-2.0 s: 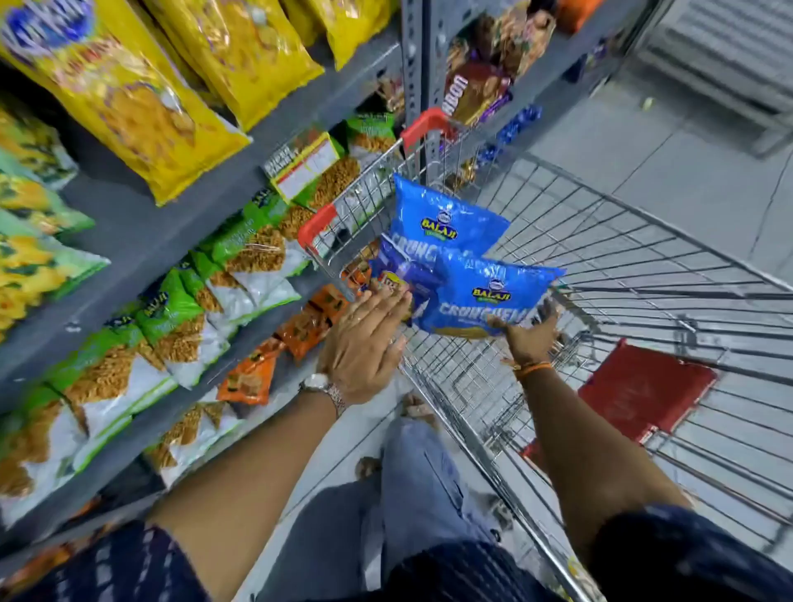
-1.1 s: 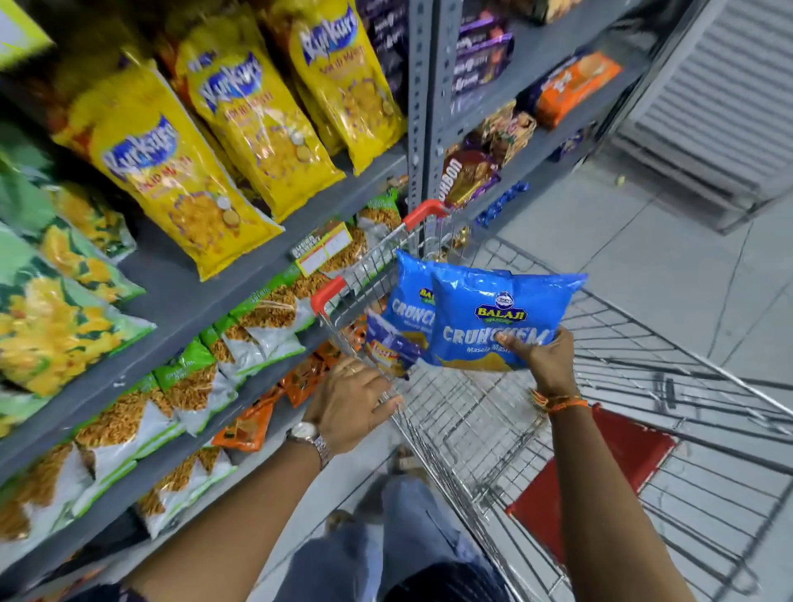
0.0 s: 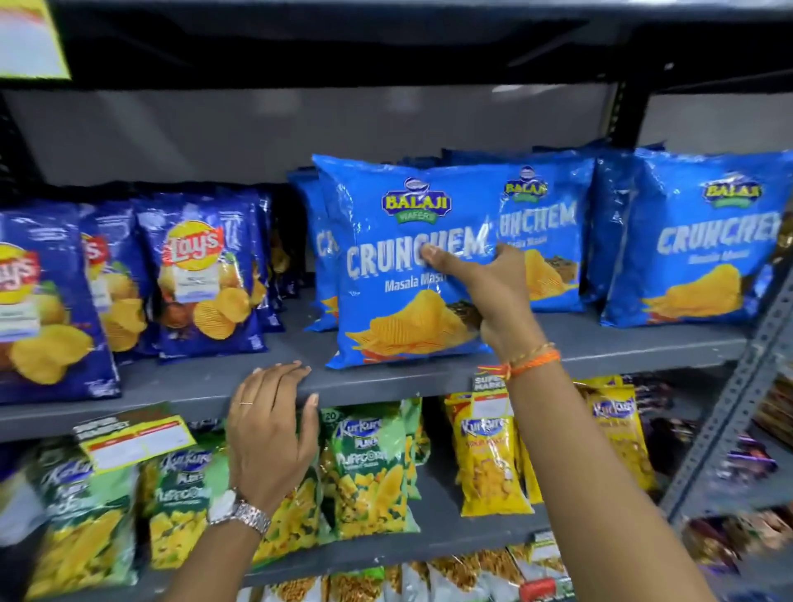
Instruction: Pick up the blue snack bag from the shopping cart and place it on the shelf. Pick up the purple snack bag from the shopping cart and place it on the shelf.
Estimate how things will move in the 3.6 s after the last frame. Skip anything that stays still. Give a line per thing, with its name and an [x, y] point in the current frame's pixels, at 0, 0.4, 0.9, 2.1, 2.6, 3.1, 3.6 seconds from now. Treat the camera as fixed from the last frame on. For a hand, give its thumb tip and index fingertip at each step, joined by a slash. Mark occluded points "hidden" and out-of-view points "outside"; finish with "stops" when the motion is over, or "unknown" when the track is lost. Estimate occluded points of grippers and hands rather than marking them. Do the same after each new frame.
blue Balaji Crunchem snack bag: [411, 261] [376, 272] [382, 273] stops
purple Lay's snack bag: outside outside outside outside outside [597, 403] [217, 290]
left hand: [308, 391]/[302, 372] [305, 392]/[293, 378] [368, 434]/[361, 424] outside outside [454, 491]/[447, 454] [96, 439]/[96, 396]
right hand: [426, 255]/[456, 243] [390, 263]/[403, 256] [498, 264]/[527, 250] outside outside [586, 421]/[594, 394] [210, 297]/[226, 271]

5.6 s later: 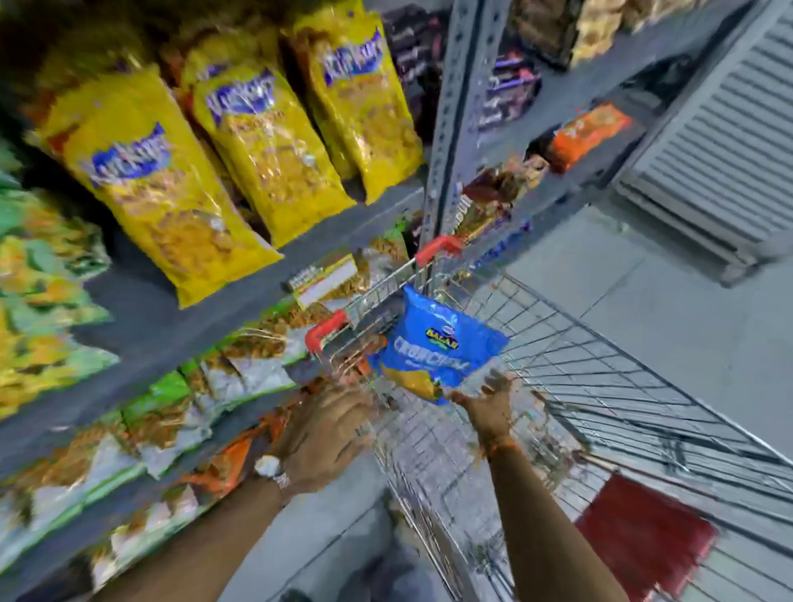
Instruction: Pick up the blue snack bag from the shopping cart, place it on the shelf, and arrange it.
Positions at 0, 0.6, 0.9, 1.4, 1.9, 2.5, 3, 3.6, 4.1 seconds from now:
right hand: [441, 388]/[481, 377] [430, 373]/[446, 357] [446, 368]/[464, 346] unknown

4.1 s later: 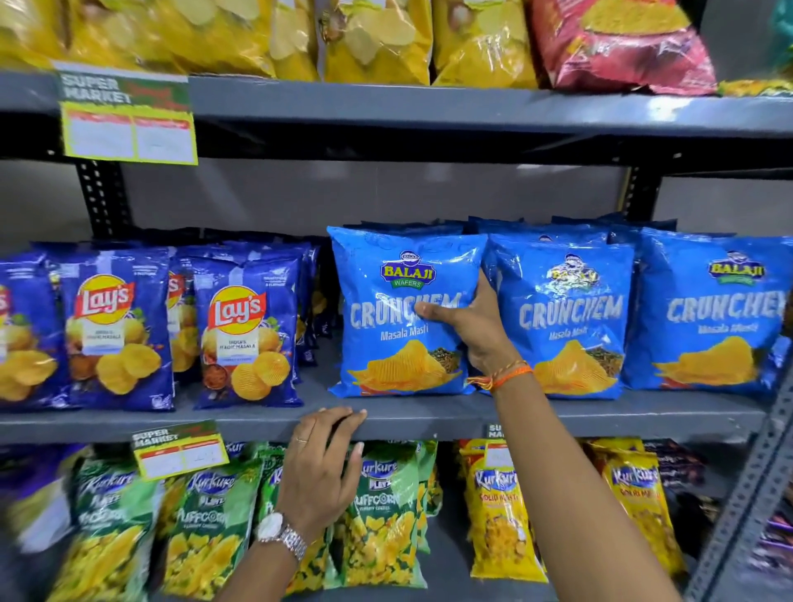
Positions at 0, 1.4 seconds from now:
left hand: [357, 441]/[357, 413] [123, 436]/[137, 414]
right hand: [418, 317]/[441, 277] [231, 378]/[278, 340]

